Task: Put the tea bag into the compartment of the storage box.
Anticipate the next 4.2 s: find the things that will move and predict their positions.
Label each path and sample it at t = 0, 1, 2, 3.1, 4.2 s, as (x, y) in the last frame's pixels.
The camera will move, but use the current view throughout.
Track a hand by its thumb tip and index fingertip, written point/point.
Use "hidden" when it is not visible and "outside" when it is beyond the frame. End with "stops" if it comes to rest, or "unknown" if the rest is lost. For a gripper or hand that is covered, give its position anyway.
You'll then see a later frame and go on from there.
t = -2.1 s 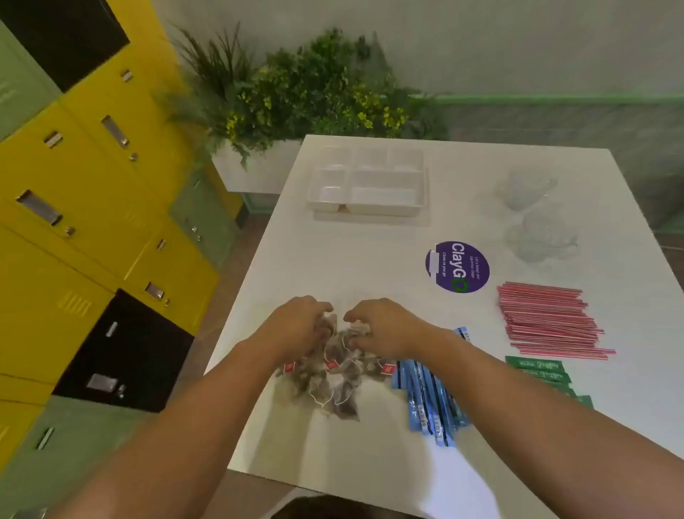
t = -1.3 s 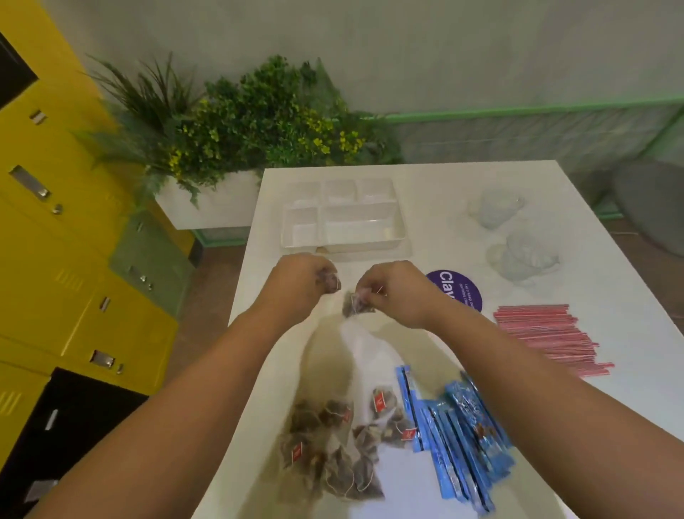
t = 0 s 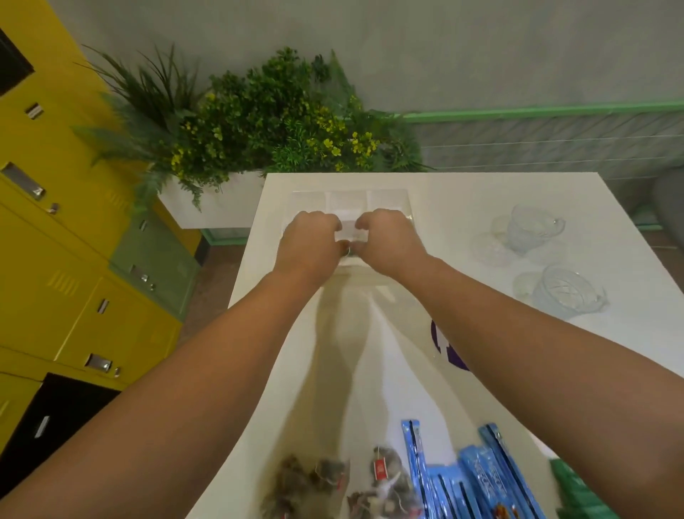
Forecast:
pyramid tea bag: (292, 474) (294, 469) (348, 240) (351, 252) hidden
pyramid tea bag: (330, 474) (331, 451) (379, 239) (363, 250) hidden
pyramid tea bag: (364, 505) (364, 505) (364, 505) (364, 505) (381, 465)
left hand: (348, 238)/(336, 223) (296, 482)/(308, 451) (345, 235)/(349, 235) (345, 250)/(349, 245) (383, 464)/(390, 461)
right hand: (351, 240)/(358, 224) (325, 478)/(320, 458) (392, 228)/(384, 235) (377, 245)/(366, 246) (419, 497)/(422, 505)

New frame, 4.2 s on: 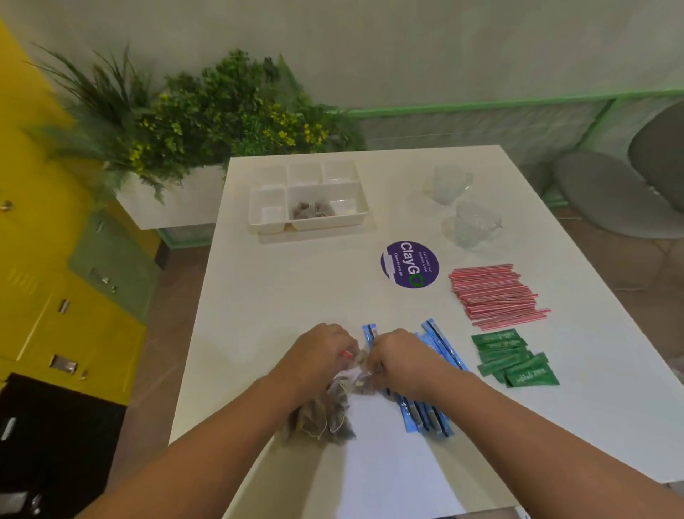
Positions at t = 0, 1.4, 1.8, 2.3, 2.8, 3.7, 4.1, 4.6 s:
pyramid tea bag: (348, 358) (329, 204) (329, 193) hidden hidden hidden hidden hidden
pyramid tea bag: (366, 377) (337, 213) (336, 204) hidden hidden hidden hidden hidden
pyramid tea bag: (269, 407) (269, 407) (269, 407) (269, 407) (269, 407) (255, 410) (268, 286) (321, 190)
pyramid tea bag: hidden hidden hidden (299, 421) (299, 421) (274, 422) (288, 298) (353, 184)
left hand: (350, 357)/(355, 355) (326, 202)/(330, 206) (323, 196)/(325, 195) (298, 207)/(299, 196) (258, 338)/(273, 308) (246, 411)/(267, 406) (269, 293)/(278, 287) (314, 190)/(321, 183)
right hand: (379, 372)/(381, 379) (344, 203)/(344, 208) (340, 200)/(344, 203) (319, 220)/(318, 201) (287, 348)/(282, 313) (294, 409)/(290, 415) (288, 298)/(289, 302) (356, 183)/(353, 186)

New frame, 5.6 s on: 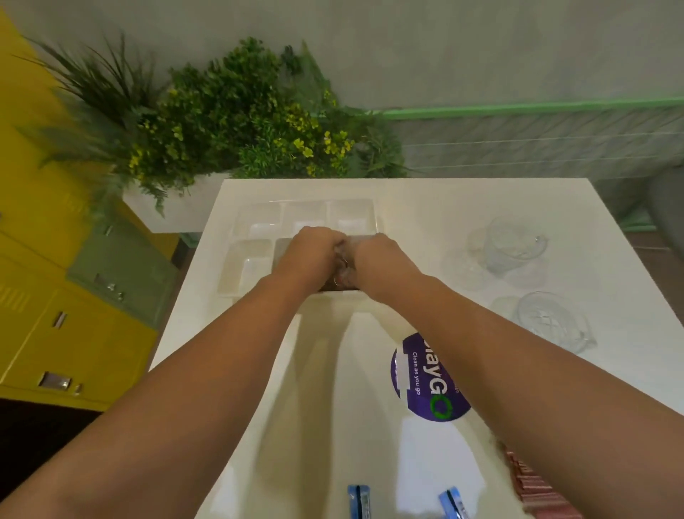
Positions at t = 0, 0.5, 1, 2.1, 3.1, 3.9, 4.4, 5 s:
pyramid tea bag: outside outside outside (252, 431) (310, 247) hidden hidden hidden
pyramid tea bag: outside outside outside (316, 407) (350, 249) hidden hidden hidden
left hand: (331, 262)/(345, 261) (303, 303)/(300, 274) outside/(242, 505) (255, 459)/(263, 450) (297, 242)/(305, 237) (284, 308)/(290, 275) outside/(284, 516) outside
right hand: (347, 273)/(348, 263) (324, 324)/(334, 259) outside/(269, 491) (324, 413)/(311, 423) (367, 254)/(353, 250) (337, 296)/(336, 246) (303, 493)/(313, 399) outside/(328, 516)

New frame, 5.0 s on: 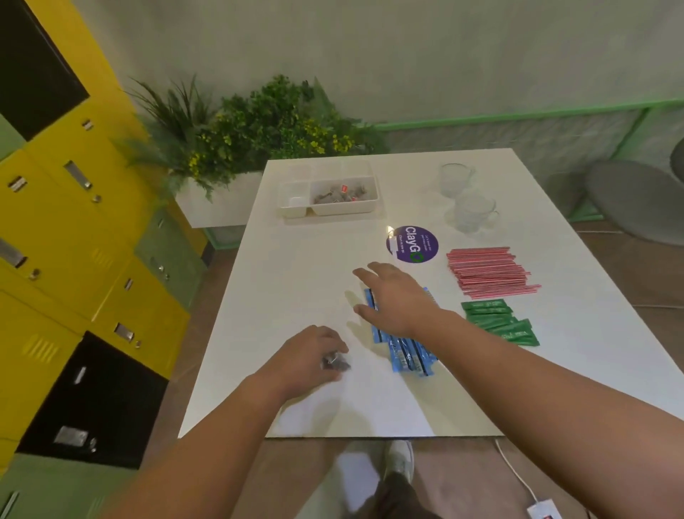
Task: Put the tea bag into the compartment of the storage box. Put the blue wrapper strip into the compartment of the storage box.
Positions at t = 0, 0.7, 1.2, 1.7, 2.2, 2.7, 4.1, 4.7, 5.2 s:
pyramid tea bag: (336, 362) (340, 240) (359, 179) (367, 191) hidden hidden hidden hidden hidden
blue stick sachet: (375, 324) (375, 324) (375, 324) (375, 324) (375, 324) (375, 324) (330, 216) (301, 193) (302, 191)
blue stick sachet: (437, 324) (437, 324) (437, 324) (437, 324) (437, 324) (437, 324) (380, 218) (330, 170) (309, 175)
left hand: (346, 374)/(348, 352) (346, 240)/(346, 232) (361, 181)/(362, 176) (370, 201)/(371, 197) (361, 182)/(358, 179) (368, 254)/(365, 245) (342, 197)/(331, 202) (299, 185)/(300, 185) (279, 180)/(281, 178)
right hand: (356, 304)/(357, 265) (366, 216)/(373, 191) (379, 182)/(380, 190) (379, 187)/(364, 184) (379, 180)/(386, 177) (397, 237)/(398, 230) (375, 201)/(375, 207) (328, 157)/(328, 160) (309, 167)/(309, 169)

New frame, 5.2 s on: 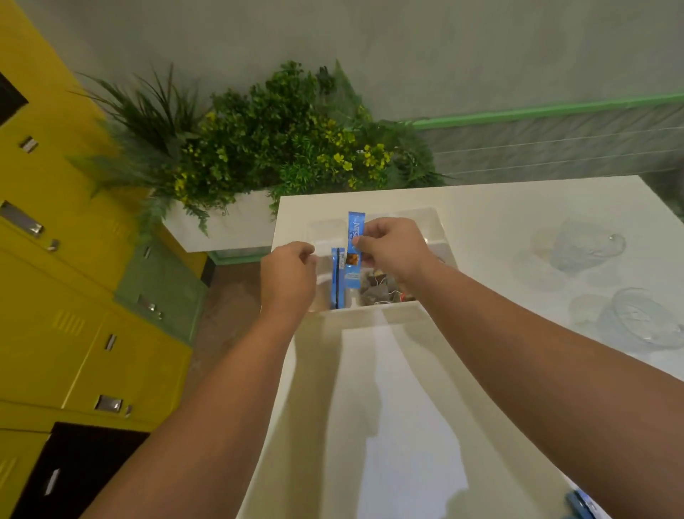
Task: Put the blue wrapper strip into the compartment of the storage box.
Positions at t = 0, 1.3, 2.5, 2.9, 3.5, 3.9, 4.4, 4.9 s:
blue stick sachet: (354, 249) (318, 274) (351, 318) (351, 318) hidden hidden hidden hidden
blue stick sachet: outside outside outside outside (409, 348) (327, 276) (330, 277) (317, 279)
blue stick sachet: outside outside outside outside (482, 349) (380, 271) (367, 268) (332, 262)
left hand: (306, 257)/(307, 251) (331, 288)/(329, 279) outside/(569, 515) outside/(600, 508) (394, 314)/(389, 293) (327, 255)/(322, 240) (332, 258)/(333, 240) (302, 263)/(301, 264)
right hand: (356, 242)/(355, 243) (399, 284)/(400, 274) outside outside (484, 353)/(476, 346) (388, 266)/(380, 272) (372, 263)/(368, 258) (334, 254)/(339, 265)

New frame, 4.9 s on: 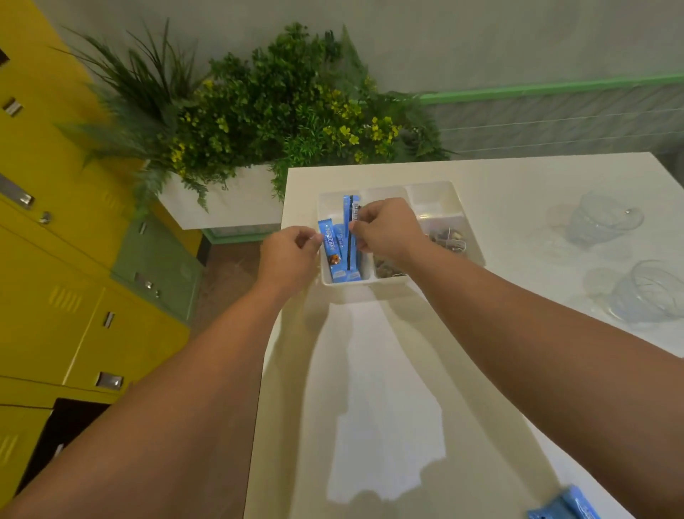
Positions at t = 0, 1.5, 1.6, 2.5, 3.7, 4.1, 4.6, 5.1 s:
blue stick sachet: (351, 233) (376, 252) (376, 252) (376, 252) hidden hidden hidden hidden
blue stick sachet: hidden outside outside outside (350, 245) (354, 244) (339, 249) hidden
blue stick sachet: outside outside outside outside (419, 248) (399, 231) (382, 228) (338, 248)
left hand: (319, 234)/(317, 236) (419, 372)/(412, 367) (470, 421)/(462, 418) outside (343, 244)/(345, 238) (350, 241)/(352, 242) (331, 233)/(328, 231) (327, 254)/(324, 262)
right hand: (353, 225)/(358, 236) (551, 376)/(539, 354) (588, 429)/(579, 408) outside (435, 270)/(431, 261) (400, 240)/(399, 239) (387, 230)/(381, 233) (340, 253)/(346, 253)

